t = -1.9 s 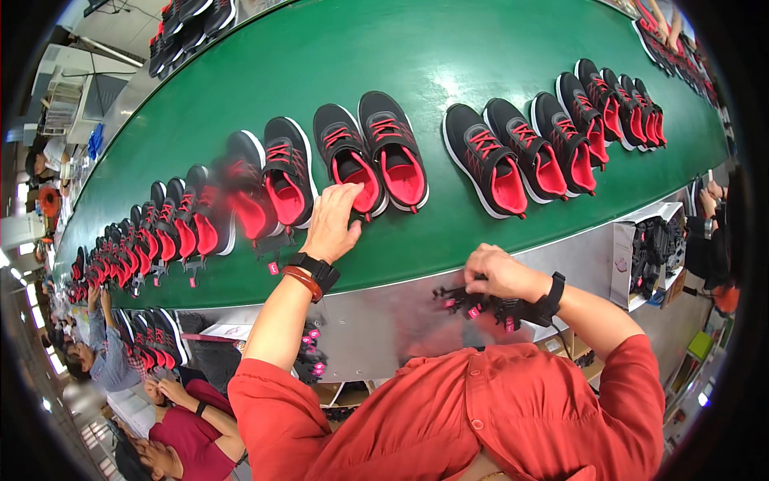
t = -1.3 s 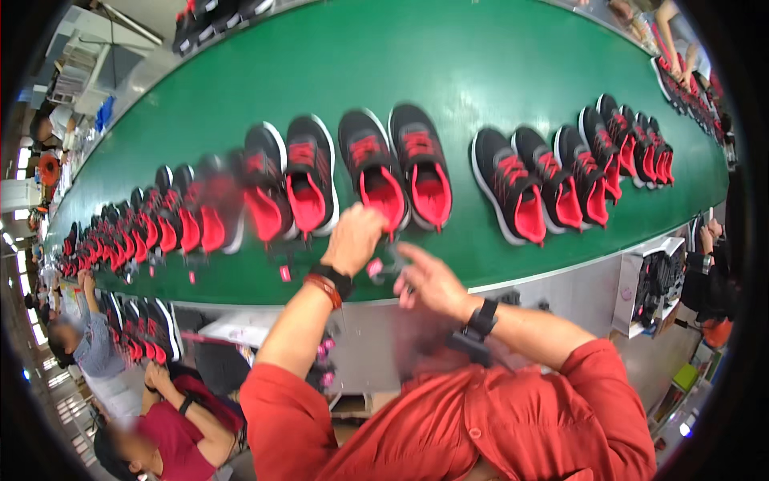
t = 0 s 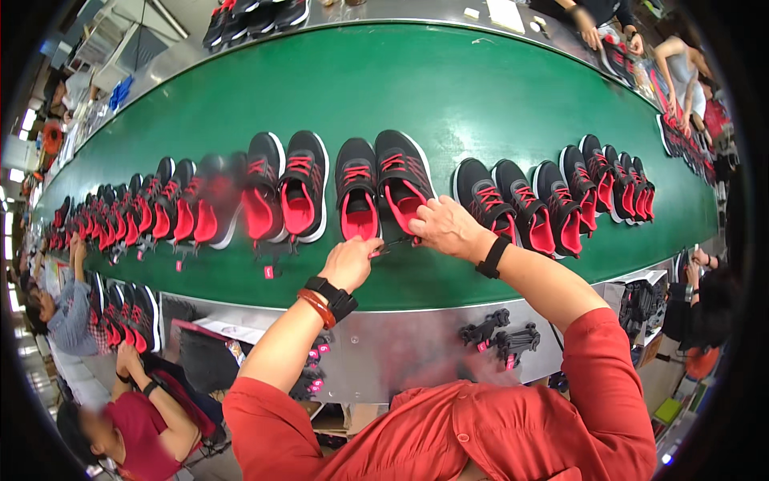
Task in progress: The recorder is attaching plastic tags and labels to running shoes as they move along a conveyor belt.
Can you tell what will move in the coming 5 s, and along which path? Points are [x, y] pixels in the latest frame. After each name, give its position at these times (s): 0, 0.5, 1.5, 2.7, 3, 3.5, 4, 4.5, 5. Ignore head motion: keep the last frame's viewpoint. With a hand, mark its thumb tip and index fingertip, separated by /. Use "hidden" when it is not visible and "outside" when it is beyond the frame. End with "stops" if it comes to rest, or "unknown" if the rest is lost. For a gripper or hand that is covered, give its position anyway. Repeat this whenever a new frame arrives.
black and red running shoe: [405, 180] [409, 180] [408, 197] stops
black and red running shoe: [483, 198] [483, 198] [477, 215] [464, 220] [462, 220] [465, 220] [474, 208] [468, 211] [468, 211]
black and red running shoe: [524, 207] [524, 207] [524, 207] [510, 213] [508, 216] [512, 212] [509, 219] stops
black plastic hanger with pink label: [394, 244] [390, 253] [395, 262] stops
black plastic hanger with pink label: hidden hidden [517, 325] [501, 275] [500, 278] [502, 280] [508, 277] stops
black plastic hanger with pink label: hidden hidden hidden hidden hidden hidden hidden [511, 325] [545, 271]
left hand: [364, 254]/[379, 244] [366, 260]/[387, 241] [472, 272]/[477, 262] [456, 285]/[470, 272] [458, 284]/[469, 275] [461, 282]/[473, 271] [457, 269]/[482, 248] [529, 269]/[543, 251] [531, 257]/[533, 254]
right hand: [418, 244]/[422, 229] [419, 237]/[414, 223] [504, 321]/[504, 317] [528, 260]/[524, 254] [507, 273]/[509, 266] [503, 266]/[503, 263] [524, 313]/[525, 308] [519, 325]/[516, 316] [557, 278]/[551, 264]

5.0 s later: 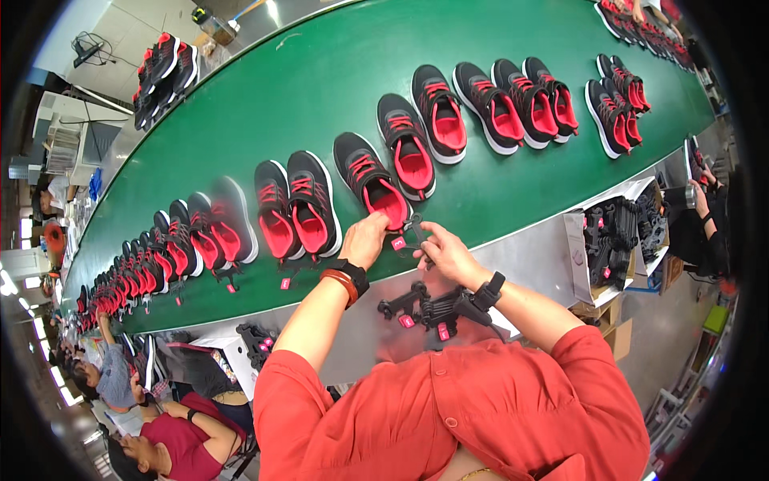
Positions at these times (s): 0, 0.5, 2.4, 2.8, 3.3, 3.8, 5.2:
black and red running shoe: [373, 182] [363, 187] [347, 193] [347, 194] [345, 192] stops
black and red running shoe: [406, 147] [406, 147] [383, 168] [386, 168] [389, 161] [385, 174] [385, 174]
black and red running shoe: [439, 114] [439, 114] [439, 114] [439, 114] [439, 114] [439, 114] [427, 148]
black plastic hanger with pink label: [410, 238] [394, 256] [369, 240] [372, 240] [370, 240] [383, 244] [383, 244]
left hand: [384, 228]/[387, 225] [377, 235]/[379, 227] [359, 250]/[367, 240] [358, 250]/[367, 240] [362, 249]/[369, 235] [357, 255]/[374, 234] [442, 204]/[445, 194]
right hand: [424, 243]/[419, 228] [408, 261]/[402, 245] [401, 226]/[406, 217] [401, 226]/[407, 218] [398, 223]/[398, 214] [448, 271]/[449, 269] [474, 222]/[467, 207]

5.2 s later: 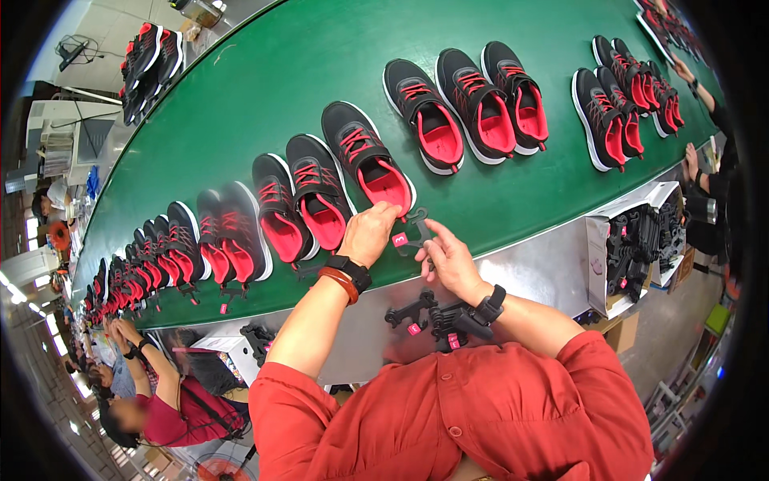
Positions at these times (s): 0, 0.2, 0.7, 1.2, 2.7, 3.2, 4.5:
black and red running shoe: [368, 159] [368, 159] [368, 162] [365, 163] [345, 173] stops
black and red running shoe: [423, 117] [423, 117] [422, 118] [414, 134] [390, 159] stops
black and red running shoe: [475, 106] [475, 106] [475, 106] [475, 106] [475, 106] [475, 107] [457, 120]
black plastic hanger with pink label: [413, 232] [402, 247] [409, 218] [406, 213] hidden hidden [375, 248]
black plastic hanger with pink label: hidden hidden hidden hidden [451, 308] [512, 200] [496, 176]
left hand: [393, 220]/[397, 209] [389, 218]/[394, 207] [388, 230]/[402, 208] [389, 222]/[398, 210] [410, 229]/[431, 203] [476, 164]/[483, 143] [478, 187]/[488, 163]
right hand: [427, 243]/[424, 223] [414, 245]/[405, 235] [461, 185]/[439, 151] [439, 196]/[437, 185] [452, 292]/[452, 289] [514, 208]/[509, 200] [524, 149]/[517, 134]

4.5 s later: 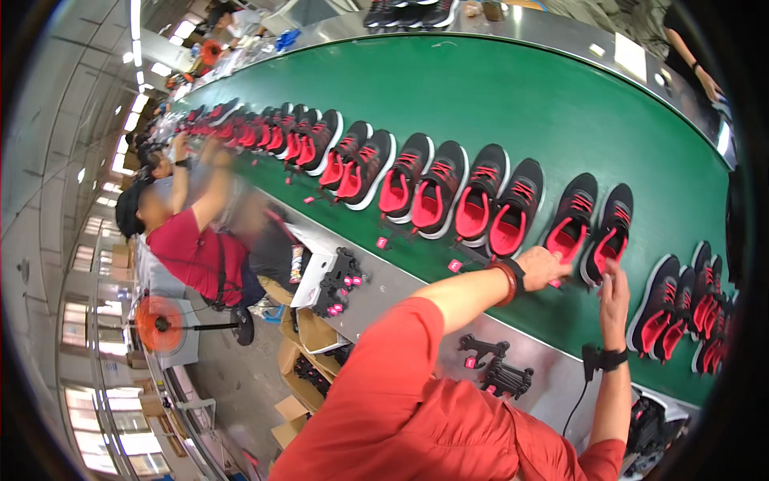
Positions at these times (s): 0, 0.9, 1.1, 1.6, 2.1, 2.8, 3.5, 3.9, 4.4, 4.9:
black and red running shoe: [571, 219] [565, 217] [557, 218] [549, 208] stops
black and red running shoe: [607, 234] [605, 235] [586, 235] [582, 230] stops
black and red running shoe: [654, 305] [654, 305] [654, 305] [654, 305] [654, 305] [654, 305] [654, 305] [646, 295] [638, 289] [634, 273]
black plastic hanger with pink label: [565, 278] [569, 277] [550, 288] [538, 274] stops
black plastic hanger with pink label: hidden hidden hidden hidden hidden hidden [569, 393] [611, 371] [598, 353] [580, 338]
small bunch of black plastic hangers: [483, 350] [483, 350] [483, 350] [489, 351] [495, 352] [508, 345] [569, 400] [580, 402] stops
left hand: [548, 278]/[568, 268] [548, 278]/[563, 273] [538, 280]/[556, 274] [468, 305]/[484, 298] [492, 335]/[496, 329] [499, 338]/[502, 325] [583, 341]/[597, 330] [603, 328]/[614, 324] [600, 330]/[607, 327] [577, 326]/[603, 320]
right hand: [599, 279]/[603, 264] [583, 277]/[586, 267] [577, 285]/[579, 264] [508, 353]/[511, 349] [511, 338]/[512, 334] [520, 336]/[521, 333] [574, 404]/[580, 398] [604, 386]/[611, 375] [595, 373]/[604, 353] [593, 338]/[588, 330]

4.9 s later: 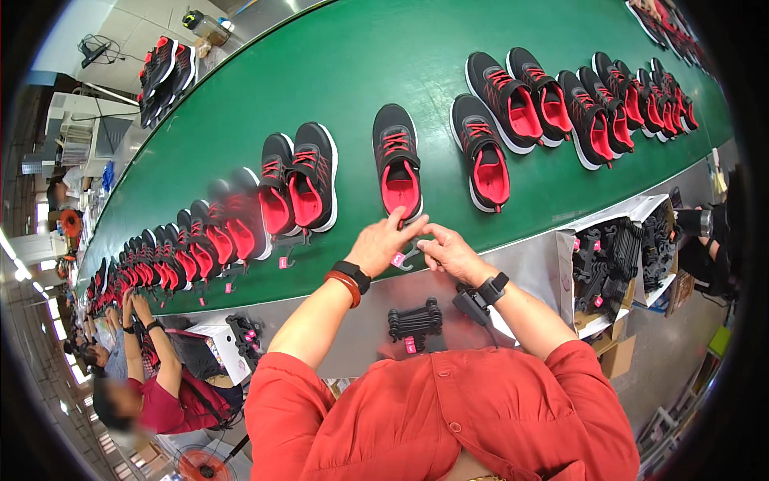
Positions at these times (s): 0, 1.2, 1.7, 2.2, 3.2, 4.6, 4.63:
black and red running shoe: [398, 162] [370, 173] [320, 177] [308, 187] [331, 174] [285, 200] [285, 200]
black and red running shoe: [479, 153] [431, 163] [355, 158] [345, 167] hidden [318, 180] [318, 180]
black and red running shoe: [502, 102] [502, 102] [502, 102] [502, 102] [502, 102] [365, 157] [365, 157]
black plastic hanger with pink label: [410, 251] [394, 235] [334, 237] [332, 246] hidden [305, 252] [305, 252]
left hand: [401, 243]/[421, 219] [387, 234]/[396, 219] [328, 240]/[332, 227] [319, 252]/[322, 236] [337, 241]/[345, 210] [370, 211]/[371, 201] [370, 211]/[371, 201]
right hand: [419, 243]/[413, 239] [434, 214]/[435, 206] [366, 217]/[367, 209] [361, 229]/[353, 217] [601, 115]/[610, 104] [419, 234]/[421, 234] [414, 234]/[416, 235]

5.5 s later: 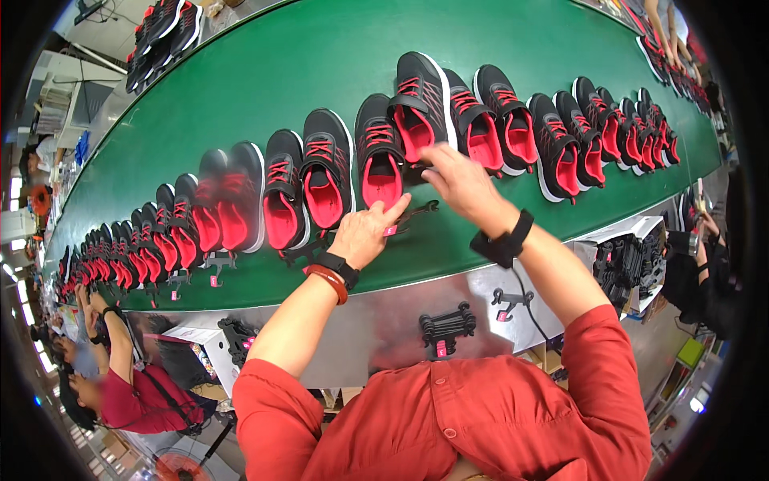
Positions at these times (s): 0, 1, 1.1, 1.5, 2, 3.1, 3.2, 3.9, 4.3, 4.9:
black and red running shoe: [422, 108] [423, 131] stops
black and red running shoe: [475, 121] [475, 121] [475, 121] [475, 121] [471, 128] [468, 129] [467, 130] [468, 132] [462, 133] [460, 135]
black plastic hanger with pink label: [411, 216] [418, 218] [425, 226] [411, 222] stops
black plastic hanger with pink label: hidden hidden hidden [464, 320] [474, 310] [473, 214] [474, 216] [481, 191] [491, 180] [488, 184]
left hand: [382, 227]/[401, 203] [391, 227]/[409, 205] [388, 229]/[410, 205] [443, 200]/[460, 178] [468, 179]/[472, 169] [464, 184]/[465, 175] [463, 185]/[463, 176] [471, 196]/[480, 183] [470, 191]/[474, 186] [469, 193]/[472, 189]
right hand: [424, 185]/[418, 166] [442, 190]/[436, 175] [447, 197]/[442, 181] [480, 324]/[478, 313] [491, 296]/[489, 292] [493, 221]/[483, 208] [490, 223]/[478, 211] [517, 178]/[517, 168] [513, 173]/[514, 163] [510, 174]/[512, 167]

